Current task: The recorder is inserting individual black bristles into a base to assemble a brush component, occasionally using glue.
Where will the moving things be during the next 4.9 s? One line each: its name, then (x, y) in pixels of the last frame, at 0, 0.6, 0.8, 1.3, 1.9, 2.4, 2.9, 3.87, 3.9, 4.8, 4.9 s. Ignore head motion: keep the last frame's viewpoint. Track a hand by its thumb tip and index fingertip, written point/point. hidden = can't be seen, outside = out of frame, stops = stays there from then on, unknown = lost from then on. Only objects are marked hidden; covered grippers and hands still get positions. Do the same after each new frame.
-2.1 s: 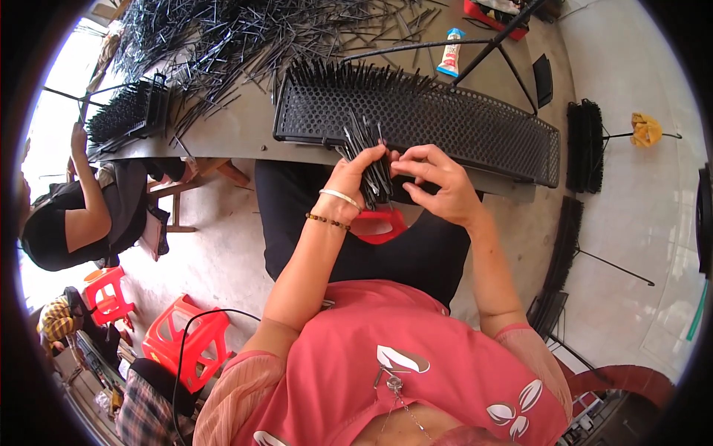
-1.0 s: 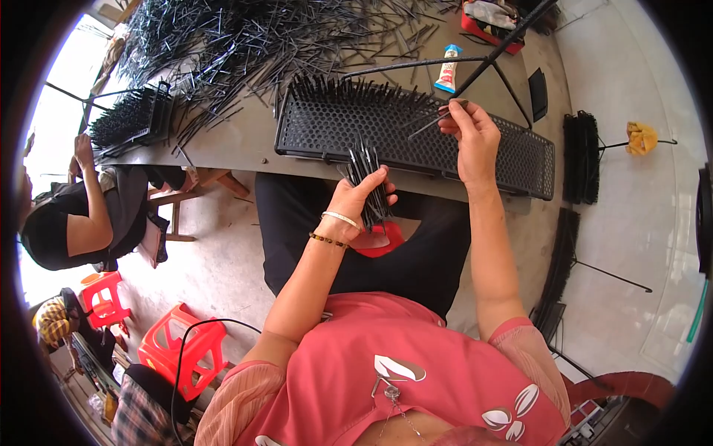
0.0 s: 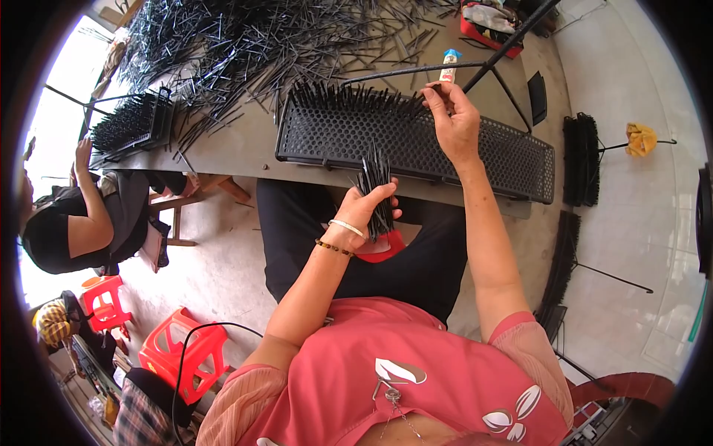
right hand: (428, 92)/(428, 89) (410, 90)/(411, 84) (407, 91)/(409, 84) (405, 90)/(408, 83) (401, 93)/(405, 83) (399, 97)/(398, 84) (408, 92)/(411, 82) (401, 170)/(397, 172) (401, 170)/(397, 173) (406, 173)/(400, 168) (408, 172)/(402, 168)

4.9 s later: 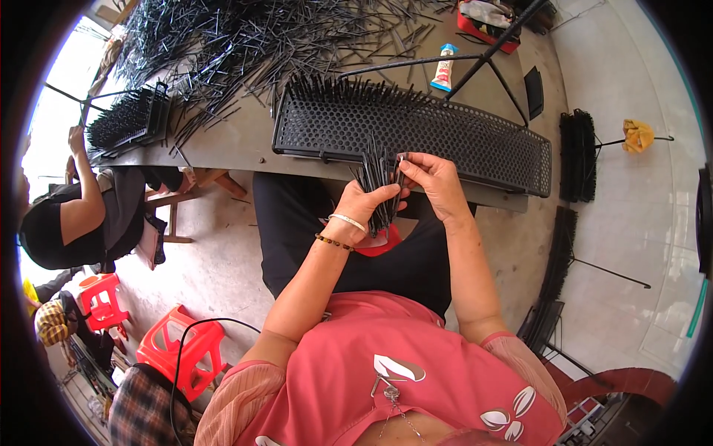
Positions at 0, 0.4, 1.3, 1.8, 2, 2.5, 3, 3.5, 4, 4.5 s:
thin black bristle: (399, 176) (418, 169) (385, 197) (390, 191) (394, 190) hidden hidden hidden hidden hidden
left hand: (397, 187)/(401, 179) (388, 180)/(388, 180) (380, 176)/(386, 172) (384, 183)/(394, 183) (382, 180)/(390, 180) (379, 184)/(383, 181) (387, 188)/(391, 186) stops
right hand: (405, 164)/(399, 160) (430, 155)/(429, 147) (407, 218)/(396, 208) (402, 217)/(394, 207) (406, 207)/(402, 201) (436, 95)/(432, 93) (425, 84)/(425, 81) (418, 88)/(416, 83) (426, 89)/(422, 87) (419, 89)/(419, 87)

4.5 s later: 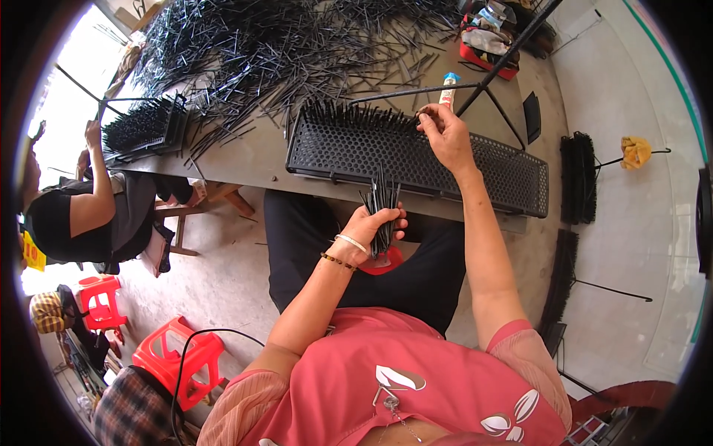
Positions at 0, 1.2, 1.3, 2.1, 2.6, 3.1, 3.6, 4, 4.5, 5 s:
bundle of black bristles: (382, 213) (382, 214) (382, 214) (383, 215) (381, 213) (377, 207) (373, 218) (309, 213) (273, 213) (336, 188)
right hand: (423, 116)/(422, 113) (416, 114)/(417, 105) (419, 114)/(421, 106) (414, 105)/(417, 96) (416, 109)/(420, 110) (423, 135)/(427, 126) (409, 113)/(410, 104) (335, 170)/(331, 166) (332, 195)/(326, 191) (396, 249)/(395, 237)

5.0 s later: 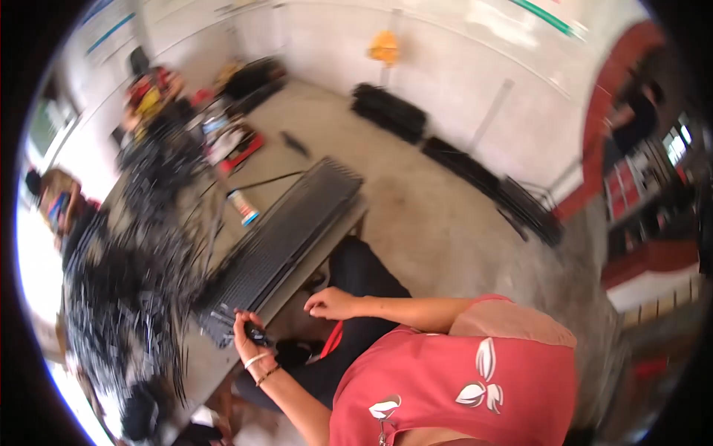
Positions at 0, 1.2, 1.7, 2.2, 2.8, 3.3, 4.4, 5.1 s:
bundle of black bristles: (242, 327) (354, 264) (323, 275) (290, 296) (277, 305) (281, 301) (284, 296) (279, 294)
left hand: (237, 317)/(237, 310) (373, 264)/(363, 261) (343, 267)/(340, 266) (292, 287)/(295, 284) (281, 293)/(282, 291) (287, 289)/(286, 287) (287, 284)/(291, 285) (284, 284)/(287, 285)
right hand: (313, 313)/(306, 309) (357, 268)/(342, 274) (342, 267)/(320, 271) (305, 260)/(297, 271) (271, 280)/(271, 282) (277, 275)/(275, 275) (238, 221)/(235, 213) (252, 235)/(250, 232)

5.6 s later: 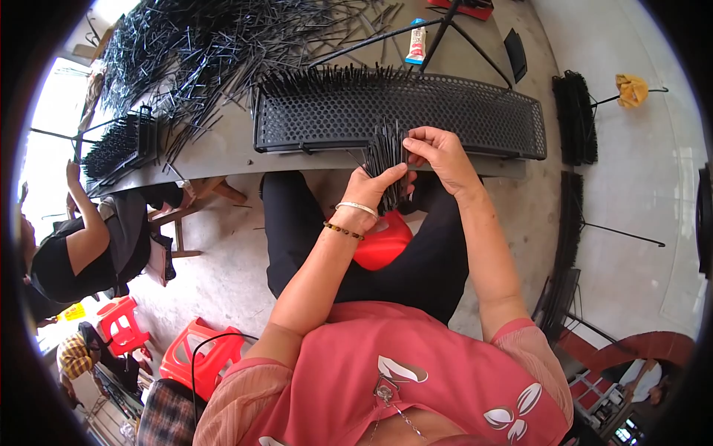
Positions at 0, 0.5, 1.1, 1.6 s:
right hand: (407, 142)/(404, 141) (430, 71)/(436, 56) (412, 62)/(415, 52) (403, 69)/(402, 59)

